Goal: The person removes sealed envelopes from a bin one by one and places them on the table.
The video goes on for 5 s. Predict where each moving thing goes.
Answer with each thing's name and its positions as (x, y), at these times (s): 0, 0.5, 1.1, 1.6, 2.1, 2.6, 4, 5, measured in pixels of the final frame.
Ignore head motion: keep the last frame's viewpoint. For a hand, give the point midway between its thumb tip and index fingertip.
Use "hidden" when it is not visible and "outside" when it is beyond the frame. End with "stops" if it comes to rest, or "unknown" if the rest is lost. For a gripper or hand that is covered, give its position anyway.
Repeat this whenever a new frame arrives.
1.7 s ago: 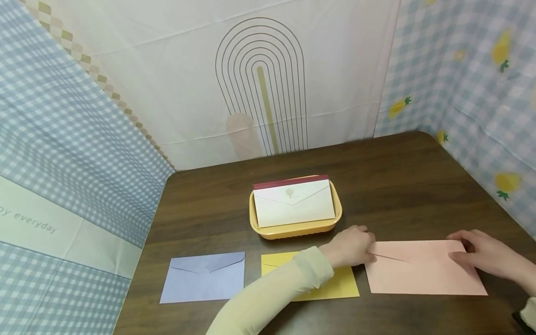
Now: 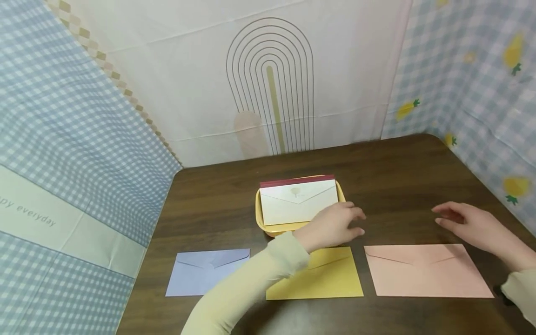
white envelope with tree emblem: (299, 202) (299, 202) (299, 202) (299, 202) (299, 204) (299, 203) (300, 207) (298, 187)
left hand: (364, 225) (311, 201) (271, 181) (270, 183) (275, 191) (274, 192) (273, 199) (267, 179)
right hand: (434, 214) (387, 192) (352, 177) (335, 181) (330, 185) (329, 186) (331, 195) (332, 173)

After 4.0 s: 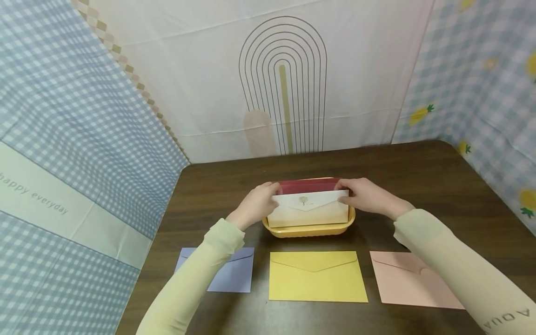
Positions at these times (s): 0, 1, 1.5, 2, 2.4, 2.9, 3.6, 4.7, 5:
white envelope with tree emblem: (308, 208) (308, 188) (310, 169) (330, 163) (369, 160) (411, 164) (415, 186) (413, 208) (412, 210)
left hand: (280, 199) (275, 179) (276, 161) (297, 155) (329, 153) (363, 155) (370, 176) (375, 195) (376, 197)
right hand: (339, 197) (341, 176) (348, 156) (371, 143) (414, 136) (461, 131) (461, 156) (454, 183) (454, 187)

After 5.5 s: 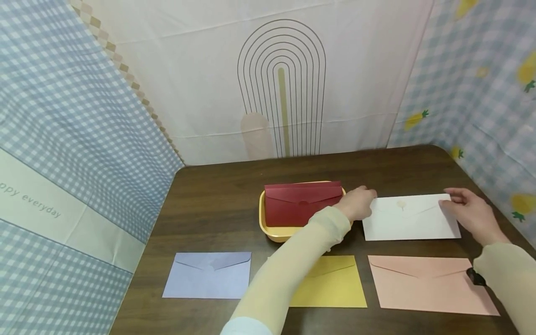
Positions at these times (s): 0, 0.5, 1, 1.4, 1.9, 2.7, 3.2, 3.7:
left hand: (375, 204) (376, 209) (377, 211) (378, 214) (377, 213) (379, 202) (345, 174) (291, 170)
right hand: (447, 195) (444, 201) (441, 205) (440, 206) (437, 208) (445, 196) (419, 167) (375, 157)

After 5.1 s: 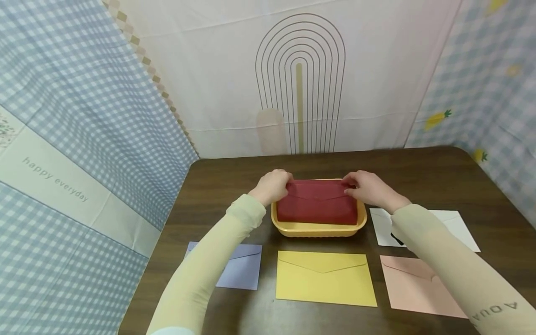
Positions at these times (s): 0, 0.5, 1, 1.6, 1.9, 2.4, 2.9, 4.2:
dark red envelope: (317, 203) (317, 203) (318, 204) (319, 205) (318, 207) (319, 209) (320, 210) (317, 170)
left hand: (291, 186) (291, 186) (290, 188) (287, 190) (286, 193) (289, 201) (288, 204) (280, 161)
right hand: (345, 187) (344, 188) (344, 192) (346, 193) (349, 196) (351, 205) (352, 205) (358, 164)

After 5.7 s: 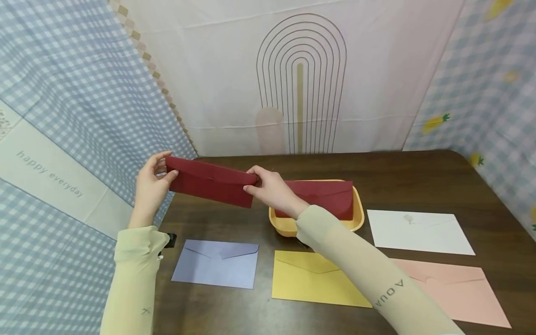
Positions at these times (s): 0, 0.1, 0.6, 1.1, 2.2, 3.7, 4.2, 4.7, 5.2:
dark red envelope: (211, 182) (211, 184) (214, 195) (218, 201) (222, 209) (225, 213) stops
left hand: (176, 161) (177, 164) (182, 177) (189, 184) (196, 194) (202, 200) stops
right hand: (246, 184) (246, 185) (247, 191) (250, 195) (253, 200) (256, 204) stops

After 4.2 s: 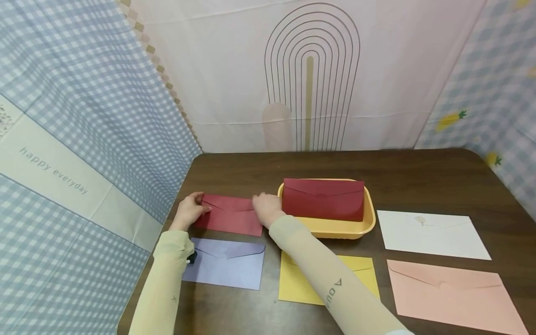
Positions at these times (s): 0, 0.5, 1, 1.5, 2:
left hand: (208, 199) (207, 200) (208, 201) (214, 186) (257, 164)
right hand: (260, 204) (258, 204) (258, 204) (260, 194) (291, 173)

